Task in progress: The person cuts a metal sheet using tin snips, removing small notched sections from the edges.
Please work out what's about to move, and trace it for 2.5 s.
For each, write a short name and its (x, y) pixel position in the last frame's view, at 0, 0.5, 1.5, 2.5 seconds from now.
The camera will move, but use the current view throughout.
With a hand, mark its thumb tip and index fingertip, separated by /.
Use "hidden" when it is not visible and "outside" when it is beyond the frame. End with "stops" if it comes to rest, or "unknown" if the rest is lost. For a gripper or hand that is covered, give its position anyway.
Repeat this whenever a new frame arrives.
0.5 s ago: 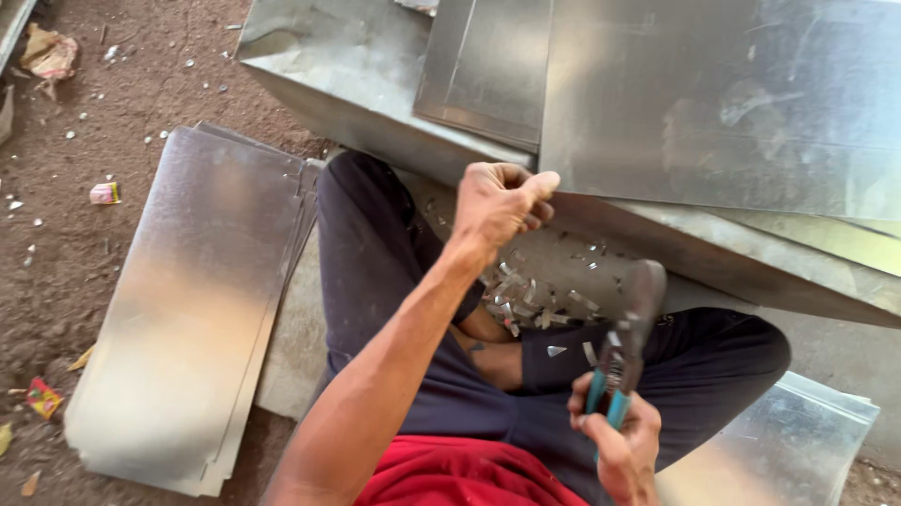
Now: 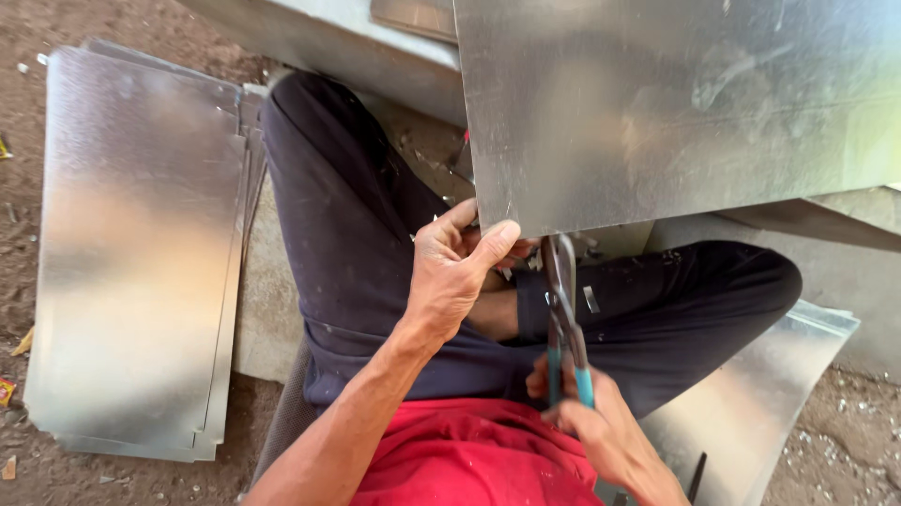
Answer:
large rectangular metal sheet: (690, 98) (670, 117) (578, 148) (541, 146)
tin snips with teal handles: (565, 323) (567, 312) (624, 335) (613, 312)
left hand: (510, 226)/(518, 212) (515, 214)/(524, 206) (628, 253)/(626, 241) (603, 258)/(608, 255)
right hand: (563, 407)/(537, 371) (566, 386)/(558, 374) (585, 415)/(573, 352) (567, 368)/(554, 349)

